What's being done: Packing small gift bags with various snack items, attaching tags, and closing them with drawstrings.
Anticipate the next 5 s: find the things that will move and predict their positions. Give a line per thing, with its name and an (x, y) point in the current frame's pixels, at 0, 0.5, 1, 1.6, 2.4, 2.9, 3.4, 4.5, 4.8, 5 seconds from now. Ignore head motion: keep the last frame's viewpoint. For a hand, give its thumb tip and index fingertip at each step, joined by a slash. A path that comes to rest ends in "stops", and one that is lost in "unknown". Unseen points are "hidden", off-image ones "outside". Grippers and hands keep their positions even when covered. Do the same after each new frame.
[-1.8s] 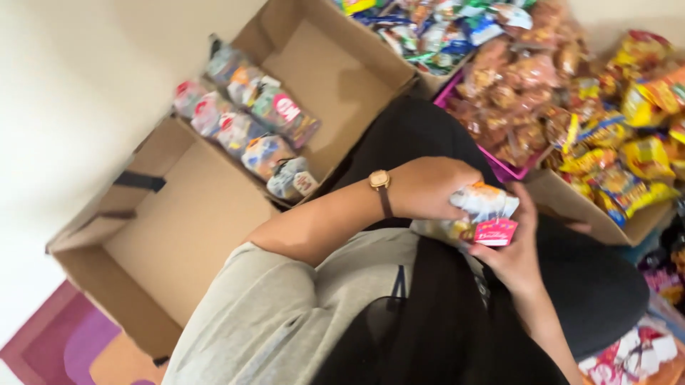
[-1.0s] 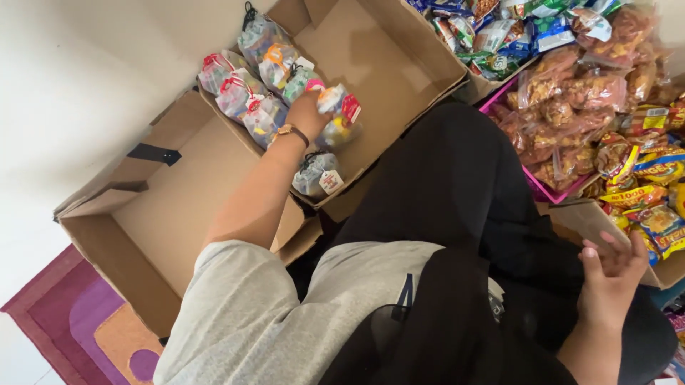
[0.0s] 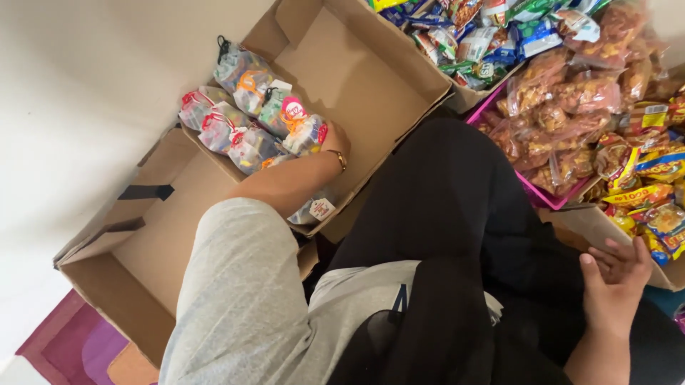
filled gift bag with orange drawstring and red tag: (307, 135) (313, 135) (325, 138) stops
left hand: (343, 147)/(340, 139) (354, 155)/(357, 143) (451, 142)/(455, 129) (496, 180)/(497, 149) (497, 172)/(492, 142) (496, 170)/(490, 141) (506, 178)/(497, 148) (662, 302)/(660, 305) outside outside
right hand: (586, 255)/(636, 239) (591, 254)/(639, 239) (664, 296)/outside outside outside outside outside outside outside outside

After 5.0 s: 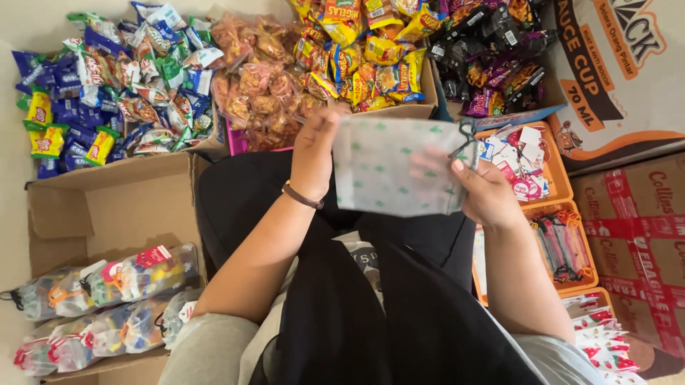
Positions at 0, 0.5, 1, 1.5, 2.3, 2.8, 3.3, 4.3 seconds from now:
translucent cactus-print drawstring bag: (398, 166) (403, 136) (384, 119) (382, 130) (378, 119) (383, 138) (348, 176) (329, 156)
purple and black snack packet: (521, 80) (521, 80) (521, 80) (536, 71) (545, 83) (450, 104) (351, 173) hidden
left hand: (335, 109)/(344, 110) (383, 174)/(382, 158) (374, 163)/(385, 138) (359, 141)/(373, 107) (357, 126)/(370, 97) (357, 153)/(372, 116) (327, 191)/(343, 143) (337, 196)/(356, 161)
right hand: (452, 162)/(426, 151) (384, 176)/(390, 171) (379, 168)/(383, 162) (500, 91)/(515, 77) (555, 91)/(574, 79) (491, 111)/(499, 97) (392, 169)/(372, 168) (334, 182)/(320, 179)

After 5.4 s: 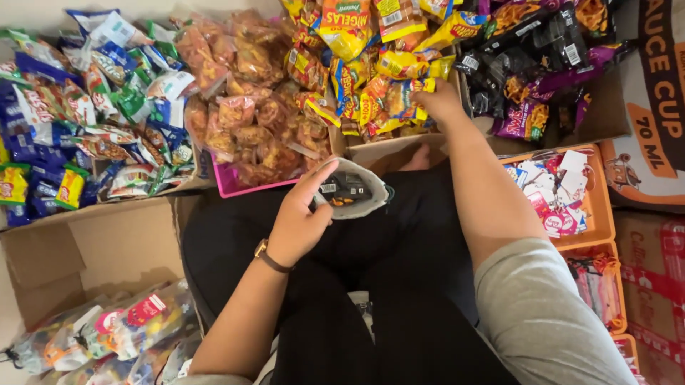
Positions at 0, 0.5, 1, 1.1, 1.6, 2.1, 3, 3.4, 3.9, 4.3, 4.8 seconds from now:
translucent cactus-print drawstring bag: (351, 189) (340, 207) (295, 238) (286, 246) (327, 257) (326, 242) (332, 253) (321, 259) (274, 243) (247, 243) (211, 207)
purple and black snack packet: (345, 189) (336, 201) (315, 230) (310, 236) (291, 262) (292, 251) hidden hidden (285, 234) (248, 231) (211, 197)
yellow and blue snack packet: (405, 98) (406, 169) (336, 267) (337, 261) (344, 267) (335, 252) hidden hidden (279, 271) (239, 267) (194, 228)
left hand: (326, 211)/(341, 162) (321, 221)/(337, 176) (328, 282)/(356, 249) (328, 290)/(351, 261) (298, 269)/(285, 235) (298, 256)/(285, 227) (315, 256)/(309, 254) (298, 261)/(315, 245) (265, 260)/(274, 232) (208, 245)/(209, 228) (170, 152)/(149, 146)
right hand: (410, 96)/(422, 87) (423, 162)/(410, 124) (326, 284)/(315, 247) (322, 272)/(318, 243) (354, 251)/(357, 232) (360, 229)/(361, 216) (322, 268)/(323, 263) (312, 293)/(319, 288) (316, 261)/(292, 218) (285, 250)/(253, 210) (237, 229)/(215, 179)

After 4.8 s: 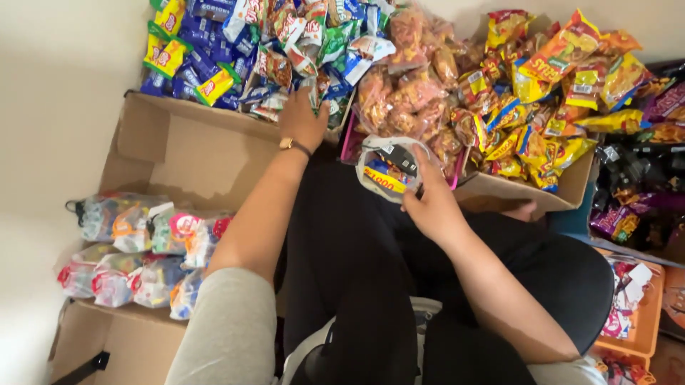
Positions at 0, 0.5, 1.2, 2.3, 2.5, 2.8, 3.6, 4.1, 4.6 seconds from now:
translucent cactus-print drawstring bag: (393, 167) (393, 163) (392, 201) (385, 242) (378, 246) (377, 247) (331, 179) (320, 162) (326, 170)
purple and black snack packet: (399, 158) (398, 154) (393, 183) hidden hidden hidden hidden hidden hidden
yellow and blue snack packet: (384, 178) (386, 172) (399, 220) (397, 258) (392, 264) (390, 261) (341, 196) (330, 177) (332, 187)
small white and green snack packet: (310, 91) (303, 96) (386, 213) (381, 240) (375, 239) (372, 241) (324, 176) (314, 156) (322, 165)
small yellow packet with green ends: (217, 84) (217, 84) (217, 84) (217, 84) (217, 84) (217, 84) (217, 84) (230, 88) (247, 118)
left hand: (328, 103)/(310, 89) (304, 104)/(298, 90) (367, 210)/(383, 203) (372, 265)/(366, 256) (365, 261)/(350, 254) (377, 271)/(372, 260) (227, 111)/(219, 94) (233, 105)/(221, 95) (251, 140)/(233, 117)
right hand: (406, 196)/(413, 145) (404, 194)/(411, 142) (403, 228)/(410, 173) (409, 267)/(406, 220) (400, 273)/(394, 230) (400, 269)/(390, 225) (361, 203)/(348, 154) (348, 185)/(336, 138) (347, 196)/(345, 146)

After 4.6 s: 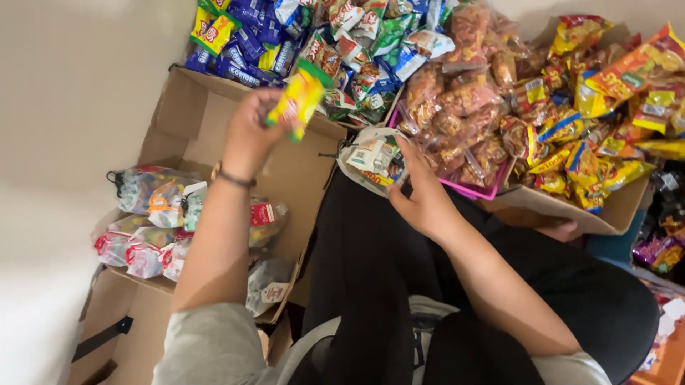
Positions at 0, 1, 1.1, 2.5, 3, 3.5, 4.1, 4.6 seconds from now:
translucent cactus-print drawstring bag: (374, 160) (393, 216) (388, 234) (388, 282) (379, 281) (383, 271) (380, 271) (364, 296)
small yellow packet with green ends: (300, 98) (367, 233) (375, 249) (400, 285) (389, 279) (394, 260) (397, 261) hidden
left hand: (299, 121)/(283, 95) (380, 232)/(367, 220) (386, 243)/(375, 221) (359, 273)/(360, 274) (351, 268)/(351, 265) (341, 263)/(345, 260) (293, 251)/(312, 246) (313, 255)/(334, 250)
right hand: (391, 190)/(398, 138) (373, 282)/(366, 221) (378, 276)/(381, 218) (409, 305)/(399, 285) (401, 286)/(404, 284) (438, 262)/(439, 232) (478, 268)/(459, 254) (387, 316)/(371, 304)

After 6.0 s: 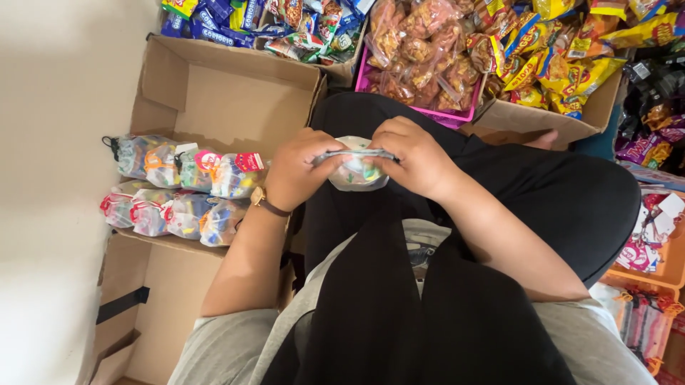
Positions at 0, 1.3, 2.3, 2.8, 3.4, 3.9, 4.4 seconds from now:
translucent cactus-print drawstring bag: (358, 165) (359, 163) (360, 162) (417, 144) (552, 190) (635, 228) (625, 224)
small yellow packet with green ends: hidden (367, 144) hidden hidden (569, 185) (643, 222) (627, 221)
left hand: (345, 155)/(345, 154) (332, 150)/(328, 149) (346, 167)/(344, 123) (387, 144)/(392, 138) (544, 165)/(533, 166) (624, 199)/(610, 204) (613, 196)/(599, 202)
right hand: (365, 159)/(368, 152) (396, 156)/(396, 141) (396, 156)/(384, 148) (464, 147)/(457, 139) outside/(684, 216) (571, 235)/(569, 235) (562, 217)/(563, 212)

